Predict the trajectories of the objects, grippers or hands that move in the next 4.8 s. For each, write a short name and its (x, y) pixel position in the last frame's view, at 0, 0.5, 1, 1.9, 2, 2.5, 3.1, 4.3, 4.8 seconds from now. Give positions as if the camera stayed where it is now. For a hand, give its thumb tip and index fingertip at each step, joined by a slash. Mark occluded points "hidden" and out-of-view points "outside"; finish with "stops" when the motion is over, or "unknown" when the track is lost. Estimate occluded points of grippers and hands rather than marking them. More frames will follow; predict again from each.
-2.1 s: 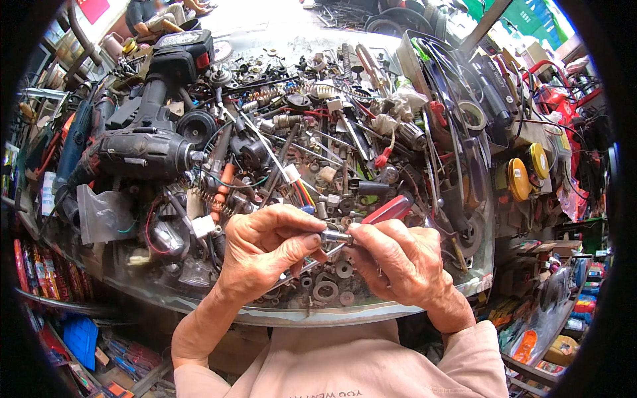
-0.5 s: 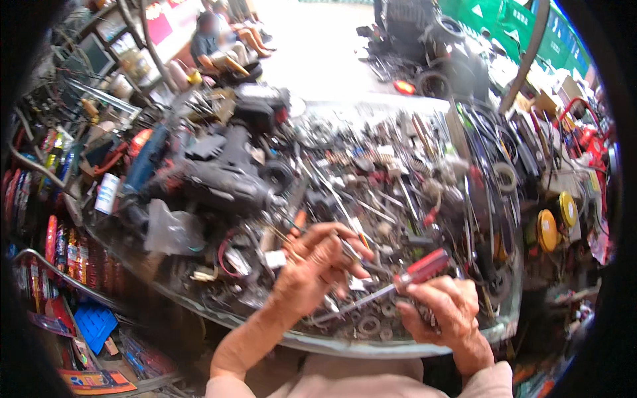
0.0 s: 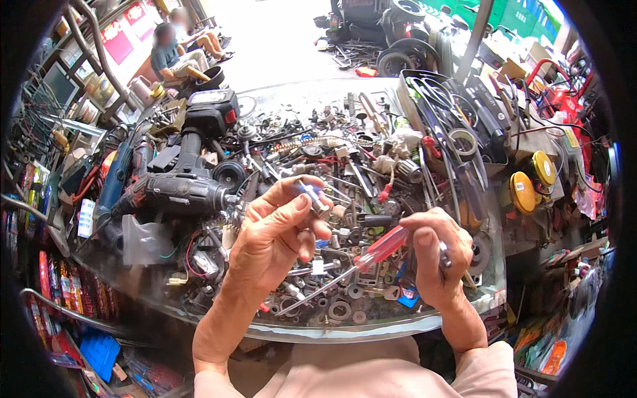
silver open-end wrench: (444, 257) (448, 215) (435, 214) (404, 244) (407, 242) (412, 230) (405, 228) (392, 232) (392, 232)
small metal bolt with sleeve: (316, 200) (330, 204) (344, 217) (347, 224) (348, 224) (349, 225) (346, 221) (333, 219) (330, 212)
left hand: (296, 196)/(315, 183) (315, 205)/(328, 190) (328, 215)/(336, 199) (351, 233)/(346, 202) (352, 235)/(346, 202) (344, 230)/(345, 201) (347, 235)/(342, 203) (324, 229)/(313, 191) (329, 232)/(323, 190)
right hand: (414, 228)/(411, 223) (429, 205)/(432, 224) (471, 197)/(441, 211) (408, 245)/(407, 236) (413, 240)/(409, 234) (433, 216)/(421, 221) (423, 219)/(412, 220) (411, 240)/(399, 230) (410, 241)/(397, 230)

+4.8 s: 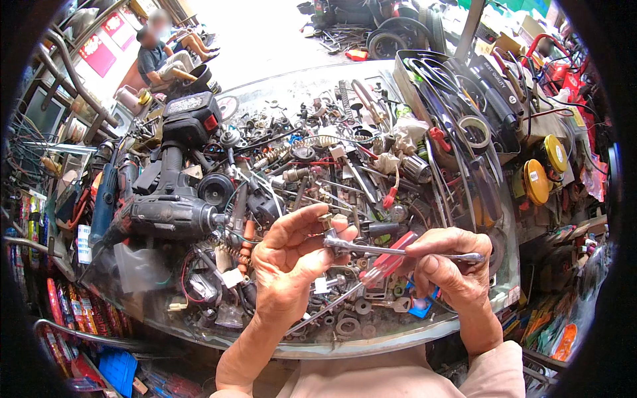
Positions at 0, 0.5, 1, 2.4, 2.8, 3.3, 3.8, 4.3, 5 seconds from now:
silver open-end wrench: (402, 252) (431, 238) (413, 251) (419, 247) (427, 249) (471, 162) (473, 199) (476, 197) (444, 195)
small metal bolt with sleeve: (329, 231) (328, 228) (335, 226) (353, 260) (376, 294) (371, 205) (390, 281) (446, 307) hidden
left hand: (330, 255)/(319, 204) (334, 248)/(321, 208) (342, 252)/(329, 219) (352, 281)/(355, 255) (372, 306)/(383, 284) (344, 228)/(371, 193) (341, 287)/(395, 262) (435, 283)/(434, 308) (385, 208)/(387, 207)
right hand: (423, 262)/(408, 248) (459, 262)/(444, 244) (426, 282)/(421, 255) (456, 231)/(446, 215) (449, 219)/(443, 222) (534, 142)/(513, 146) (539, 154)/(512, 154) (507, 127)/(485, 131) (423, 203)/(419, 233)

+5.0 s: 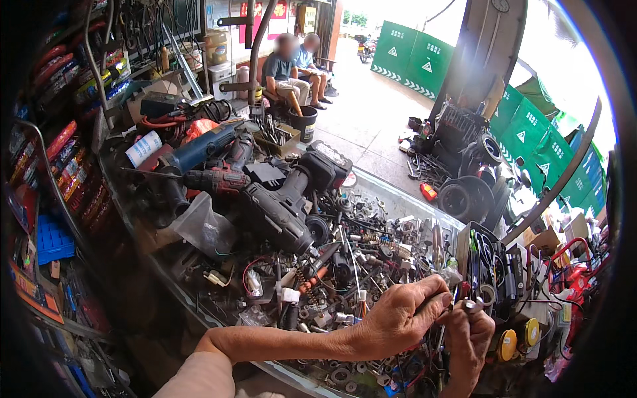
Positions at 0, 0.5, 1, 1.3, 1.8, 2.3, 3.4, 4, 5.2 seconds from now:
silver open-end wrench: (471, 307) (480, 303) (491, 296) (493, 298) (502, 315) (492, 314) (488, 340) (479, 341) (477, 338)
small metal bolt with sleeve: hidden hidden (460, 308) (458, 308) (463, 318) (463, 320) (456, 330) (444, 329) (450, 325)
left hand: (449, 301)/(443, 303) (450, 311)/(448, 302) (448, 311)/(450, 296) (444, 314)/(443, 301) (447, 323)/(449, 310) (446, 325)/(450, 313) (455, 317)/(456, 307) (451, 312)/(454, 311) (448, 310)/(450, 309)
right hand: (463, 305)/(447, 324) (467, 302)/(453, 317) (482, 298)/(466, 311) (477, 302)/(468, 309) (475, 315)/(474, 316) (462, 322)/(461, 321) (440, 332)/(458, 327) (431, 336)/(451, 327) (435, 331)/(455, 321)

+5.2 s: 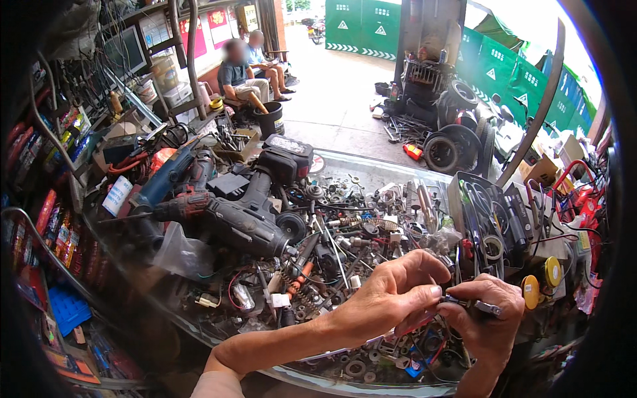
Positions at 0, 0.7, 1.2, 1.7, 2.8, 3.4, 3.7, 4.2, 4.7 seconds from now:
silver open-end wrench: (485, 308) (493, 297) (489, 285) (486, 283) (485, 291) (480, 297) (473, 302) (517, 277) (493, 256)
small metal bolt with sleeve: (449, 299) (446, 268) (443, 274) (442, 279) (440, 283) (440, 284) (434, 291) (427, 247) (422, 245)
left hand: (442, 284)/(447, 280) (424, 269)/(428, 256) (422, 273)/(429, 265) (423, 276)/(433, 269) (424, 275)/(431, 270) (429, 286)/(435, 273) (444, 304)/(443, 282) (418, 256)/(427, 246) (423, 258)/(422, 240)
right hand: (432, 310)/(455, 293) (451, 300)/(469, 261) (456, 281)/(461, 268) (455, 283)/(465, 276) (450, 288)/(461, 279) (451, 291)/(459, 284) (448, 294)/(450, 293) (552, 236)/(516, 266) (523, 250)/(507, 248)

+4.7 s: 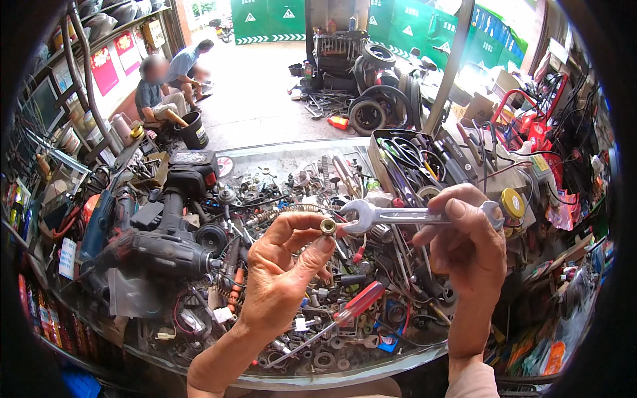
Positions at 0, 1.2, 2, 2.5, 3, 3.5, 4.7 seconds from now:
silver open-end wrench: (420, 216) (381, 245) (354, 266) (370, 256) (385, 254) (490, 227) (414, 214)
small metal bolt with sleeve: (327, 227) (306, 216) (304, 212) (303, 217) (312, 229) (336, 229) (377, 273)
left hand: (331, 241)/(327, 220) (310, 231)/(305, 213) (302, 228)/(299, 208) (301, 231)/(301, 212) (324, 253)/(312, 218) (333, 253)/(336, 226) (363, 274)/(355, 267)
right hand: (458, 200)/(436, 202) (397, 272)/(382, 248) (349, 323)/(348, 277) (385, 301)/(381, 257) (419, 269)/(409, 253) (512, 208)/(478, 175) (384, 246)/(387, 252)

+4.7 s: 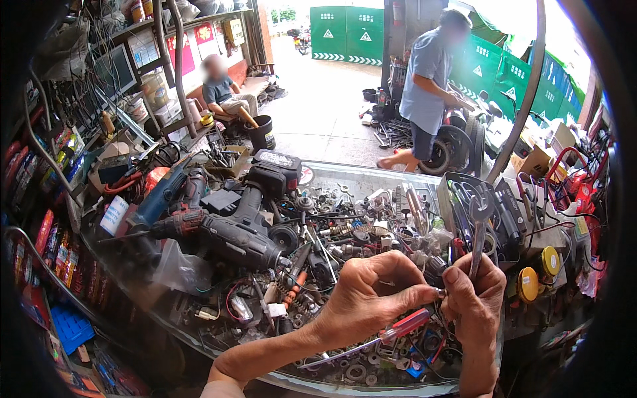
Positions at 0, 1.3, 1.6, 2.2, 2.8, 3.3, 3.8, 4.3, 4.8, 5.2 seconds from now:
silver open-end wrench: (478, 249) (466, 259) (469, 255) (463, 253) (467, 242) (468, 245) (464, 248) (467, 257) (465, 252) (458, 252)
small metal bolt with sleeve: (440, 293) (442, 280) (442, 281) (433, 265) (421, 251) (431, 267) (426, 272) (431, 278) (430, 275) (426, 274)
left hand: (431, 291)/(424, 285) (420, 287)/(426, 274) (420, 286)/(424, 273) (419, 278)/(414, 270) (410, 264)/(410, 265) (418, 278)/(415, 273) (419, 283)/(414, 276) (417, 285)/(421, 281) (419, 285)/(417, 276) (413, 284)/(413, 276)
right hand: (451, 271)/(449, 278) (433, 289)/(437, 278) (434, 284)/(438, 274) (427, 279)/(431, 272) (438, 261)/(441, 251) (445, 264)/(439, 251) (439, 268)/(439, 259) (444, 273)/(441, 263) stops

